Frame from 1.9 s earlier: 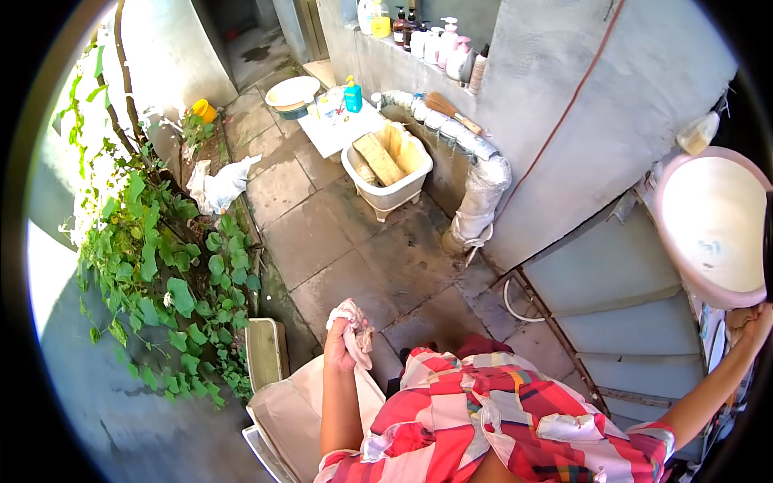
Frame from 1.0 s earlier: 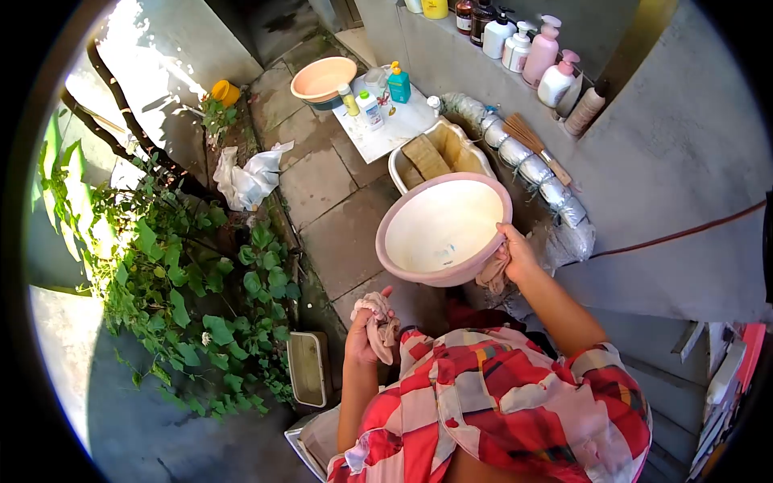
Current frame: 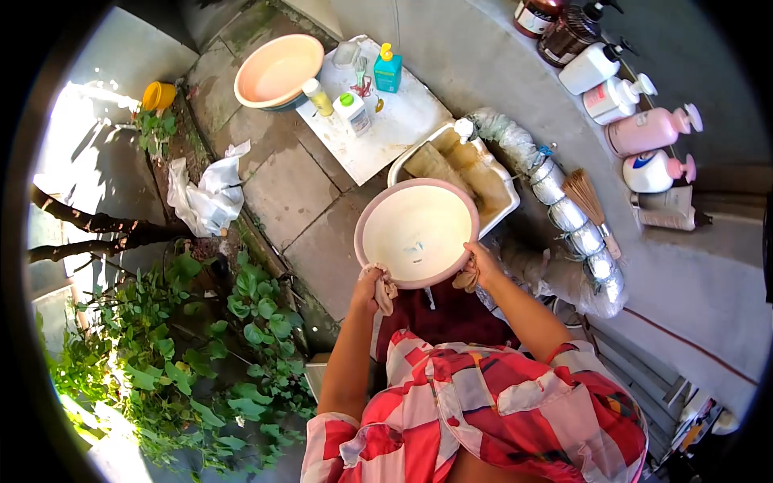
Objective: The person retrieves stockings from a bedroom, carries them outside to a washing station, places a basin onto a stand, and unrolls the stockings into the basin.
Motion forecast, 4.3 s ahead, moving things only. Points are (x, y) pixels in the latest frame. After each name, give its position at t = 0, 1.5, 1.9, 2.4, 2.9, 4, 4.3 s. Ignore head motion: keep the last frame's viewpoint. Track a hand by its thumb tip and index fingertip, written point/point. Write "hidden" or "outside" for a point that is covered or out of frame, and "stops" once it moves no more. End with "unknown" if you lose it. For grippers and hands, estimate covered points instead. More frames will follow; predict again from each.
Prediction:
pink-rimmed white basin: (417, 233) (410, 251) (411, 259) (411, 259) (410, 256) (443, 190) (446, 188)
wooden board: (435, 167) (435, 167) (434, 180) (432, 160) (440, 189) hidden hidden
bundle of beige stockings: (383, 290) (383, 296) (388, 300) (386, 301) (383, 294) (406, 220) (423, 209)
tan short stockings: (466, 278) (451, 166) stops
left hand: (383, 269)/(382, 271) (380, 284)/(374, 278) (385, 291)/(378, 288) (382, 290)/(376, 287) (380, 284)/(373, 280) (401, 206)/(394, 202) (420, 198)/(414, 196)
right hand: (466, 244)/(466, 246) (445, 174)/(449, 166) (438, 167)/(443, 159) (440, 141)/(442, 136) (441, 162)/(443, 158) (488, 178)/(500, 156) (434, 198)/(435, 193)

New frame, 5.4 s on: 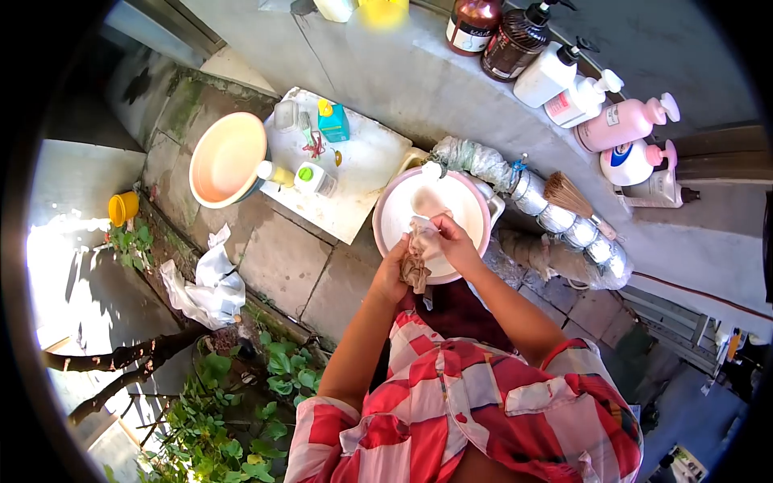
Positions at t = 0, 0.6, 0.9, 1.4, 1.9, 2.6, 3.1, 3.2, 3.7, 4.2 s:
bundle of beige stockings: (418, 255) (447, 246) (444, 249) (424, 271) (424, 278) (434, 284) (426, 297) (423, 301) (381, 302) (393, 293)
pale beige stocking: hidden hidden hidden hidden hidden hidden hidden hidden (491, 263) (463, 246)
left hand: (403, 237)/(421, 241) (436, 250)/(435, 237) (425, 251)/(426, 241) (403, 266)/(410, 251) (395, 259)/(404, 243) (406, 278)/(413, 260) (402, 282)/(397, 273) (402, 288)/(396, 281) (360, 285)/(368, 279) (367, 283)/(376, 259)
right hand: (428, 236)/(425, 230) (473, 219)/(464, 209) (493, 213)/(473, 210) (535, 193)/(518, 193) (545, 213)/(532, 242) (511, 210)/(506, 212) (531, 221)/(524, 218) (531, 212)/(523, 211) (517, 196)/(510, 198) (479, 217)/(479, 207)

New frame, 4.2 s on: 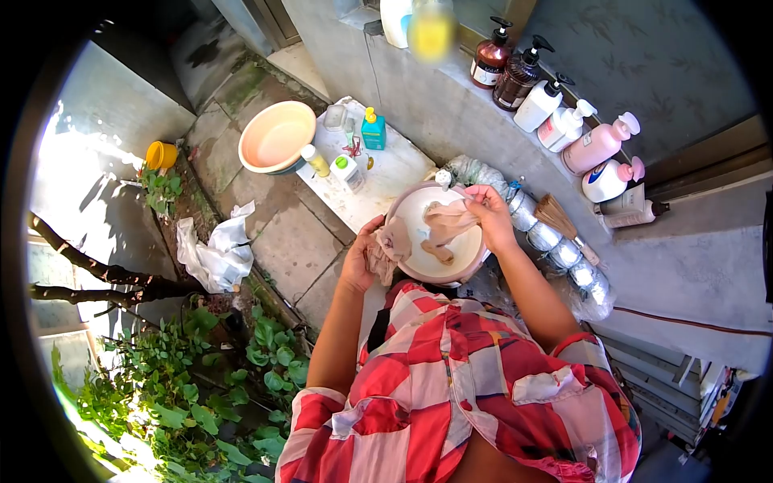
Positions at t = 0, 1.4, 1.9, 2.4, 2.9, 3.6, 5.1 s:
bundle of beige stockings: (389, 248) (417, 248) (407, 245) (388, 241) (418, 242) (409, 233) hidden
pale beige stocking: (453, 221) (437, 218) stops
left hand: (371, 231)/(383, 219) (420, 233)/(422, 224) (398, 228)/(402, 218) (377, 230)/(385, 222) (401, 222)/(420, 216) (394, 228)/(398, 230) (266, 363)/(268, 358)
right hand: (468, 199)/(470, 192) (426, 240)/(428, 234) (435, 234)/(441, 217) (460, 207)/(454, 209) (425, 232)/(427, 229) (463, 220)/(462, 215) (295, 270)/(294, 268)

